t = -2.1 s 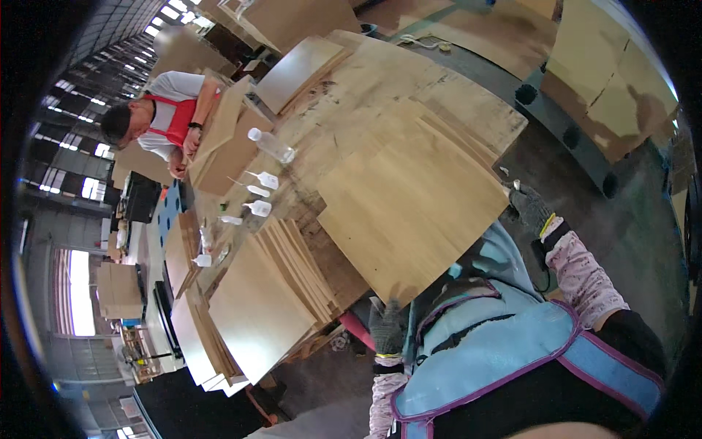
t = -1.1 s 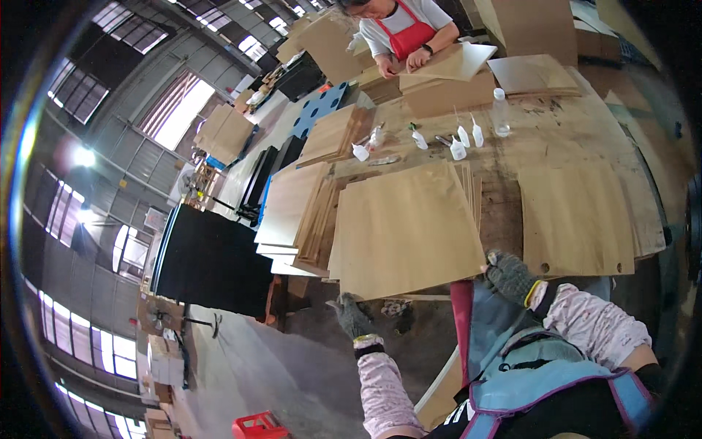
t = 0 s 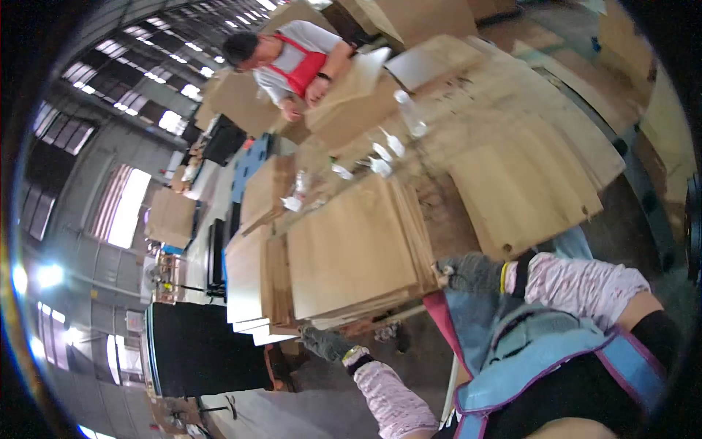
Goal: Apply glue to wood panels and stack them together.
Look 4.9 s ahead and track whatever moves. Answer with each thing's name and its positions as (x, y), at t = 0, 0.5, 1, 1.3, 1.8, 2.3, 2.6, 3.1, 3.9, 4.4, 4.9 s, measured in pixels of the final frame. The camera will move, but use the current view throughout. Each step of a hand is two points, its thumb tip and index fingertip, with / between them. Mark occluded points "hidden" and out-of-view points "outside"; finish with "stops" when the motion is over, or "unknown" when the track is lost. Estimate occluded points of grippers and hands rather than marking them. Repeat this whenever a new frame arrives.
light wood panel with hinge holes: (524, 189) (524, 189) (534, 189) (531, 185) (530, 196) (538, 198) (554, 197) (538, 191) (531, 197) (567, 201) (525, 137)
left hand: (314, 326)/(304, 323) (454, 297)/(460, 296) (469, 250)/(469, 250) (459, 209)/(450, 215) (436, 168)/(431, 171) (508, 148)/(505, 142) (548, 142)/(549, 133) (584, 286)/(599, 268) (476, 274)/(464, 259) (492, 266)/(484, 250) (431, 139)/(429, 142)
right hand: (446, 281)/(449, 272) (554, 251)/(551, 252) (559, 231)/(560, 237) (560, 236)/(560, 242) (561, 246)/(558, 252) (559, 249)/(554, 252) (561, 254)/(554, 253) (628, 255)/(623, 255) (600, 214)/(597, 212) (641, 204)/(640, 190) (597, 155)/(594, 142)

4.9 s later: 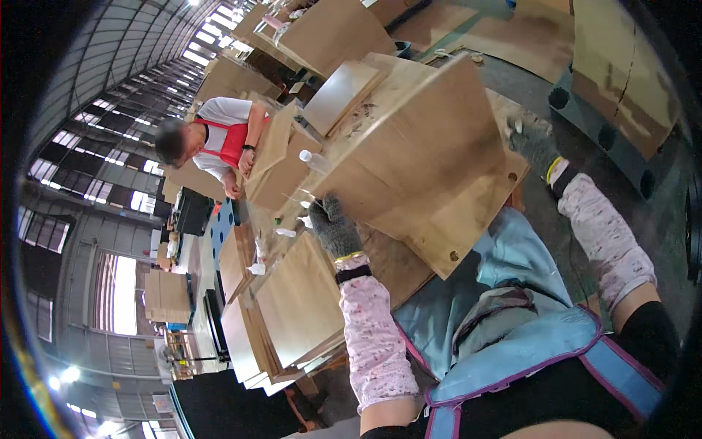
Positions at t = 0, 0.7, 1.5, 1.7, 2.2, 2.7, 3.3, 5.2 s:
light wood panel with hinge holes: (422, 154) (445, 198) (448, 200) (457, 204) (481, 204) (494, 204) (495, 205) (472, 208)
left hand: (325, 201)/(327, 202) (383, 247)/(385, 252) (414, 293)/(406, 287) (461, 283)/(453, 276) (394, 272)/(391, 278) (435, 257)/(436, 253) (415, 152)/(410, 157) (459, 302)/(449, 295)
right hand: (510, 135)/(503, 122) (530, 185)/(529, 184) (504, 222)/(501, 223) (517, 225)/(517, 232) (547, 224)/(544, 229) (560, 220)/(555, 219) (561, 226)/(563, 227) (518, 234)/(514, 232)

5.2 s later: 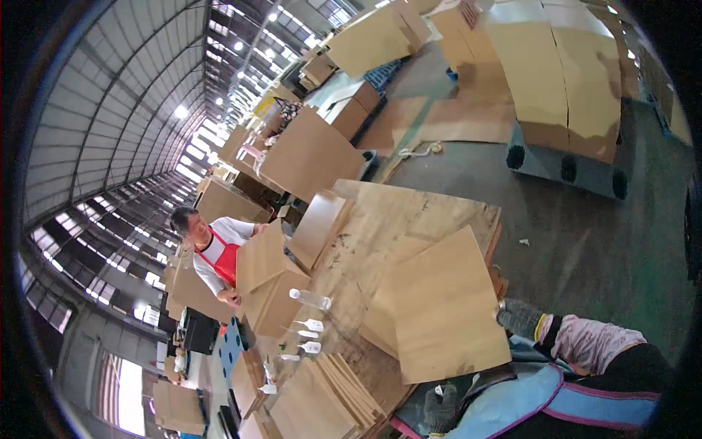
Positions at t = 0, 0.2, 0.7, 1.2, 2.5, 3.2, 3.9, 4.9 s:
light wood panel with hinge holes: (448, 307) (430, 312) (408, 333) (353, 410) (308, 397) stops
pair of light wood panels with hinge holes: (381, 313) (381, 313) (381, 313) (381, 313) (381, 313) (422, 305) (431, 302) (418, 310)
left hand: (453, 390)/(443, 386) (443, 377)/(426, 374) (405, 377)/(380, 375) outside outside (425, 395)/(427, 390) (446, 365)/(441, 362) (381, 368)/(385, 368)
right hand: (492, 317)/(489, 315) (481, 319)/(473, 311) (481, 300)/(478, 296) (434, 305)/(427, 306) (464, 359)/(461, 357) (453, 349)/(455, 350) (475, 343)/(475, 343) (468, 309)/(470, 311)

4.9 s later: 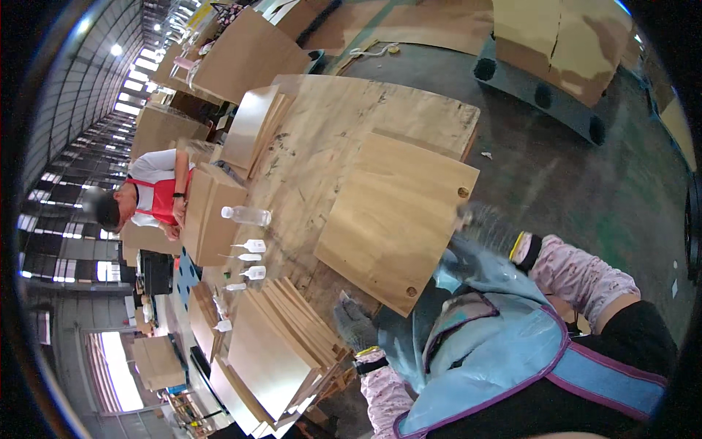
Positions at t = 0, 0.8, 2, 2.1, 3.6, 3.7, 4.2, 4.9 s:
pair of light wood panels with hinge holes: (397, 219) (396, 217) (388, 237) (388, 235) (386, 240) (389, 231) (390, 240) (400, 223)
left hand: (349, 298)/(353, 297) (342, 277)/(333, 264) (348, 303)/(339, 296) (349, 302)/(340, 296) (382, 301)/(371, 291) (378, 298)/(372, 291) (393, 293)/(385, 280) (399, 283)/(393, 268)
right hand: (467, 223)/(469, 225) (491, 235)/(496, 237) (451, 269)/(453, 264) (449, 266)/(453, 261) (449, 263)/(450, 259) (461, 262)/(458, 260) (479, 252)/(474, 244) (488, 215)/(486, 215)

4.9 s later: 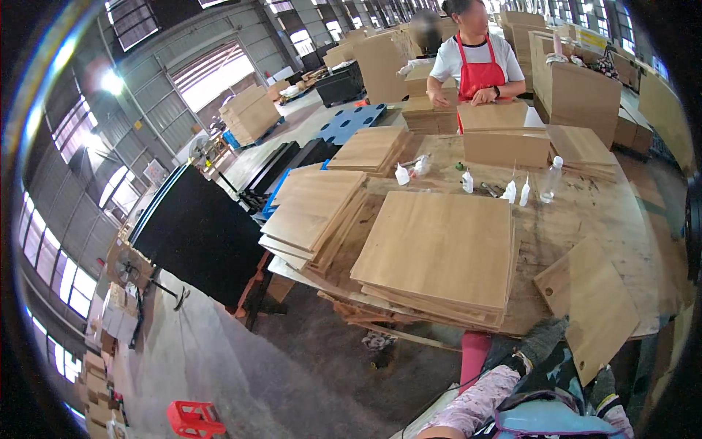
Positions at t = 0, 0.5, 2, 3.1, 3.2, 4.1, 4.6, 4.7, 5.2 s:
pair of light wood panels with hinge holes: (589, 307) (585, 306) (583, 302) (593, 301) (595, 305) (589, 304) (578, 308) (585, 311) (609, 303)
left hand: (558, 332)/(565, 321) (554, 334)/(564, 323) (543, 332)/(544, 323) (546, 311)/(544, 302) (545, 307)/(542, 299) (539, 376)/(548, 369) (545, 376)/(541, 372) (550, 374)/(544, 384) (552, 370)/(549, 365)
right hand: (600, 369)/(596, 368) (594, 377)/(593, 372) (592, 369)/(590, 372) (593, 366)/(585, 372) (594, 365)/(587, 370) (598, 365)/(592, 370) (593, 358)/(589, 354) (597, 358)/(595, 351) (621, 342)/(623, 326)

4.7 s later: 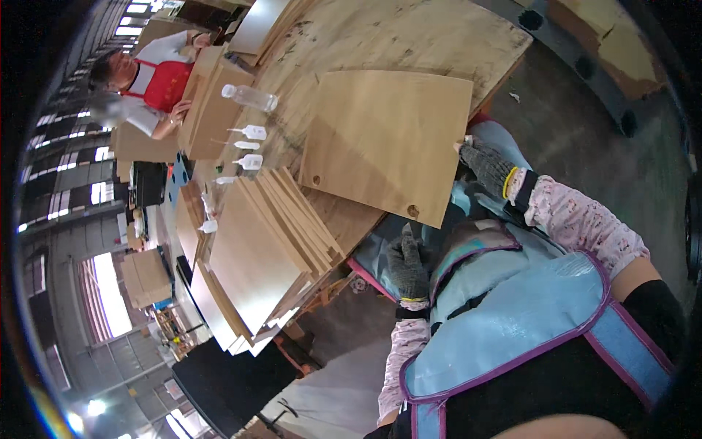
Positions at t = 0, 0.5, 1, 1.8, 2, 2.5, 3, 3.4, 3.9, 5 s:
pair of light wood panels with hinge holes: (387, 143) (363, 146) (369, 142) (403, 120) (406, 118) (410, 130) (403, 127) stops
left hand: (408, 236)/(417, 243) (388, 249)/(383, 247) (409, 234)/(401, 234) (394, 246)/(392, 240) (399, 246)/(406, 239) (402, 241)/(396, 235) (405, 213)/(398, 204) (405, 203)/(401, 196) (403, 202)/(402, 197) (399, 201)/(403, 201)
right hand: (457, 155)/(450, 148) (431, 151)/(416, 133) (444, 149)/(437, 142) (496, 132)/(494, 131) (501, 103)/(500, 94) (496, 146)/(492, 143) (478, 145)/(475, 138) (472, 151)/(468, 143) (474, 150)/(473, 145) (477, 150)/(476, 146)

